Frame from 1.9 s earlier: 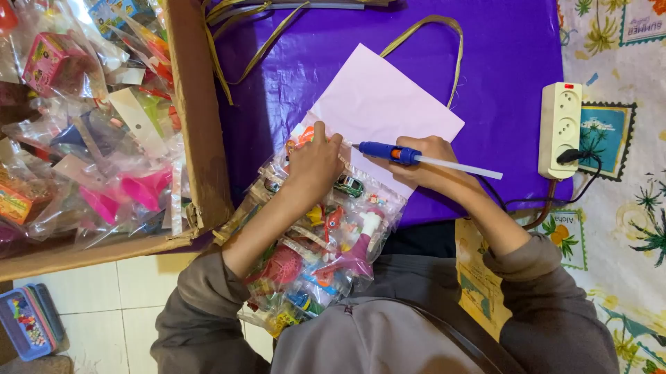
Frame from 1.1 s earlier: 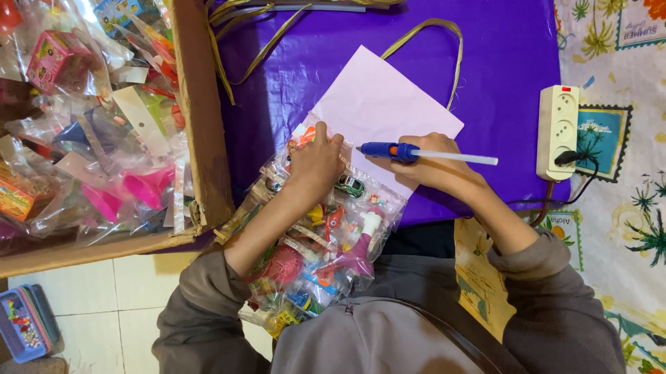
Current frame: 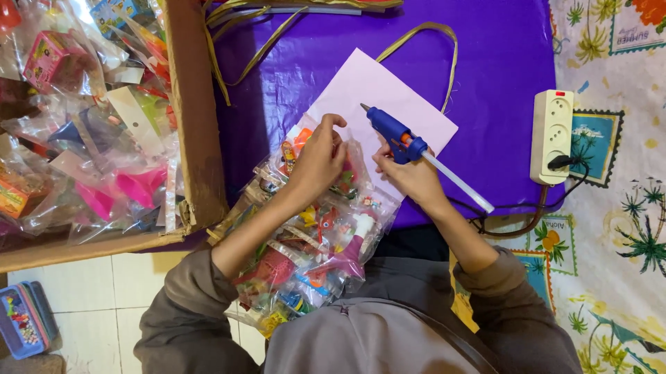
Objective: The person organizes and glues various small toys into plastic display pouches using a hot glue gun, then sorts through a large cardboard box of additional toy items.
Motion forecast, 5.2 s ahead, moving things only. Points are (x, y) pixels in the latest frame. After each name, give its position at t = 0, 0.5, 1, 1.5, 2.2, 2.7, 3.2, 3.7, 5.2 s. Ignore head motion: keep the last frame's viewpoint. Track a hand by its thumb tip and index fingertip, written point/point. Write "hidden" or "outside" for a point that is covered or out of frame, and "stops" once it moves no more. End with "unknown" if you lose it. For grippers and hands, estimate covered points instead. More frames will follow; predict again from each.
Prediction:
blue hot glue gun: (395, 133) (382, 138) (381, 142) (375, 145) (378, 144) (376, 145) (415, 141) (450, 175) (393, 168)
clear packet with small red and green toy: (348, 171) (359, 171) (361, 169) (359, 170) (359, 170) (360, 171) (362, 170) (361, 158) (357, 141)
left hand: (344, 149)/(343, 126) (344, 158)/(343, 142) (348, 153)/(342, 148) (346, 158)/(339, 148) (346, 161)/(341, 145) (358, 167)/(346, 150) (358, 195)/(344, 153) (355, 160)/(344, 154) (350, 143)/(339, 153)
right hand: (369, 158)/(374, 157) (369, 162)/(374, 149) (371, 162)/(375, 151) (372, 164)/(378, 153) (374, 163)/(381, 152) (372, 163)/(379, 154) (392, 150)/(397, 152) (436, 183)/(435, 192) (393, 180)/(399, 182)

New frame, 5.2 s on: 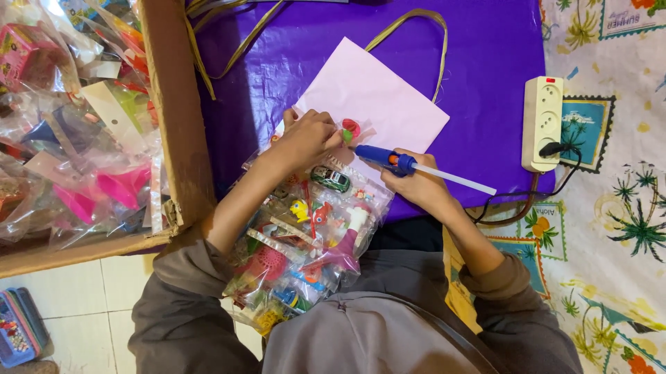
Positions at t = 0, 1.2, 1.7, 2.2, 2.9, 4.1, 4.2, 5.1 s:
blue hot glue gun: (387, 159) (402, 157) (434, 153) (432, 154) (435, 161) (398, 163) stops
clear packet with small red and green toy: (350, 132) (351, 141) (356, 160) (357, 159) (361, 161) (356, 144) stops
left hand: (343, 134)/(331, 145) (346, 141)/(334, 147) (342, 168)/(340, 151) (341, 172)/(344, 151) (354, 183)/(352, 152) (349, 142)/(352, 134) stops
right hand: (387, 171)/(393, 173) (401, 174)/(404, 184) (418, 167)/(416, 164) (413, 166)/(414, 167) (414, 172)/(414, 175) (391, 173)/(393, 175) (391, 174)/(394, 175) (393, 177)/(404, 181)

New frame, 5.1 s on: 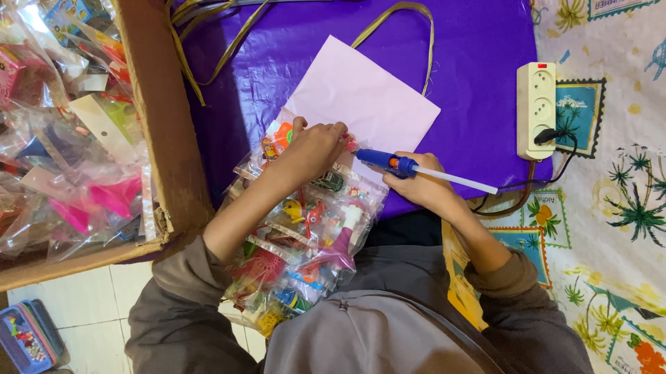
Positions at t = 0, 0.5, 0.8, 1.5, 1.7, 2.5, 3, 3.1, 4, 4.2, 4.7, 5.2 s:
blue hot glue gun: (389, 162) (391, 161) (388, 158) (428, 161) (428, 160) (424, 172) (402, 170) (399, 169) (403, 170) (403, 171) (390, 188) (392, 192)
clear packet with small red and green toy: (349, 144) (349, 146) (349, 147) (355, 166) (354, 166) (356, 167) (351, 165) (351, 164) (352, 165) (352, 166) (355, 168) (356, 170)
left hand: (341, 144)/(343, 136) (342, 145)/(343, 137) (342, 147)/(344, 139) (353, 177)/(348, 155) (348, 175)/(345, 157) (352, 160)/(349, 157) (353, 150)/(350, 152) (353, 151)/(349, 152) (352, 150)/(349, 152) (352, 151)/(349, 152) (355, 157)/(351, 153) (351, 169)/(353, 157)
right hand: (386, 173)/(397, 176) (387, 172)/(401, 178) (385, 173)/(398, 175) (417, 172)/(419, 170) (414, 170)/(414, 164) (413, 185)/(414, 177) (396, 183)/(401, 181) (394, 180)/(399, 180) (398, 184)/(403, 183) (401, 185)/(405, 185) (414, 201)/(405, 181) (410, 200)/(401, 184)

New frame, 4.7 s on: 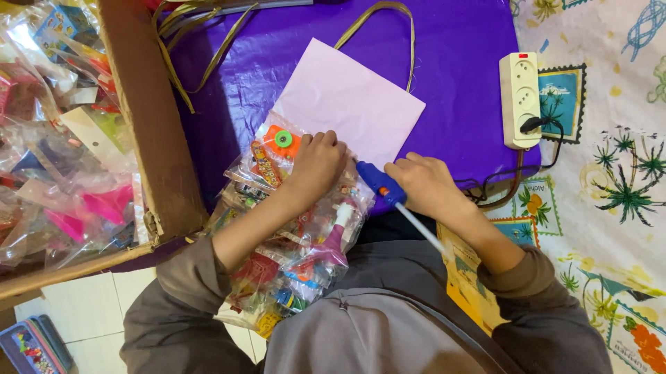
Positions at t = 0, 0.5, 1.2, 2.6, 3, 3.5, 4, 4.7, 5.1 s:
blue hot glue gun: (381, 184) (382, 188) (402, 169) (420, 129) stops
clear packet with small red and green toy: (344, 166) (346, 169) (350, 171) (344, 167) (342, 170) (336, 168) (325, 171) (321, 172) (311, 182)
left hand: (344, 155)/(340, 151) (342, 168)/(343, 156) (343, 174)/(347, 159) (346, 164)/(334, 150) (338, 153)/(328, 153) (328, 149)/(321, 144) (314, 138)/(318, 146) (325, 144)/(316, 145) (278, 119)/(283, 120)
right hand: (405, 196)/(394, 176) (400, 195)/(391, 180) (395, 183)/(402, 165) (369, 171)/(350, 159) (376, 176)/(357, 164) (365, 172)/(348, 161) (369, 178)/(354, 167) (372, 182)/(355, 162) (372, 174)/(355, 160)

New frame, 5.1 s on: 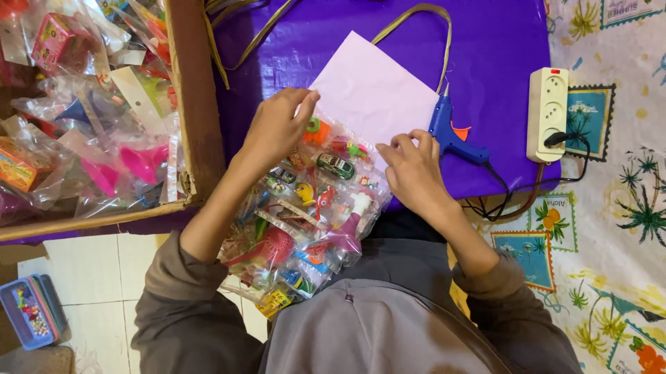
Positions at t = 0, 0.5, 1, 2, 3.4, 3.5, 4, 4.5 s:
left hand: (315, 98)/(318, 102) (293, 134)/(290, 129) (295, 139)/(291, 129) (365, 141)/(352, 136) (354, 147)/(352, 135) (355, 148)/(352, 135) (342, 157)/(348, 137) (126, 189)/(127, 178)
right hand: (395, 167)/(380, 152) (377, 158)/(365, 149) (376, 159)/(364, 148) (385, 179)/(372, 152) (380, 177)/(374, 154) (381, 176)/(374, 154) (386, 173)/(382, 165) (278, 146)/(285, 144)

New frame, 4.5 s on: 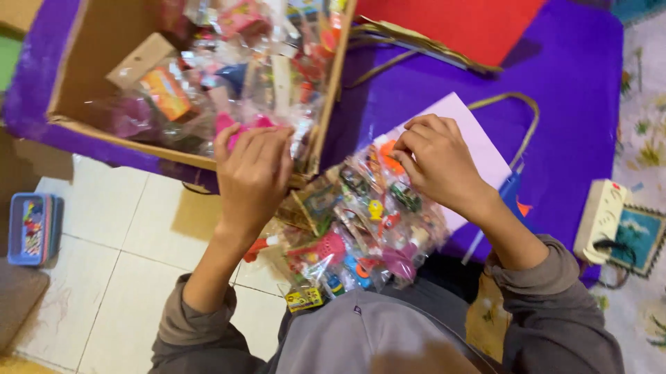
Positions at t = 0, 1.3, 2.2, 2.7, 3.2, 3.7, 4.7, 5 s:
blue hot glue gun: (510, 197) (510, 197) (510, 197) (510, 197) (510, 197) (519, 204) (503, 212) (486, 211)
clear packet of red, white and blue balls with card header: hidden (259, 92) (260, 97) (410, 131) (479, 190) (446, 195) (431, 219) (420, 231)
left hand: (287, 141)/(292, 132) (235, 164)/(241, 155) (228, 143)/(215, 124) (380, 149)/(363, 110) (459, 213)/(454, 151) (441, 184)/(446, 173) (446, 205)/(450, 195) (437, 218)/(439, 196)
right hand: (395, 154)/(402, 155) (302, 102)/(273, 91) (307, 77)/(296, 69) (436, 166)/(445, 110) (496, 203)/(498, 185) (529, 238)/(540, 201) (502, 224)/(507, 209) (487, 225)/(491, 209)

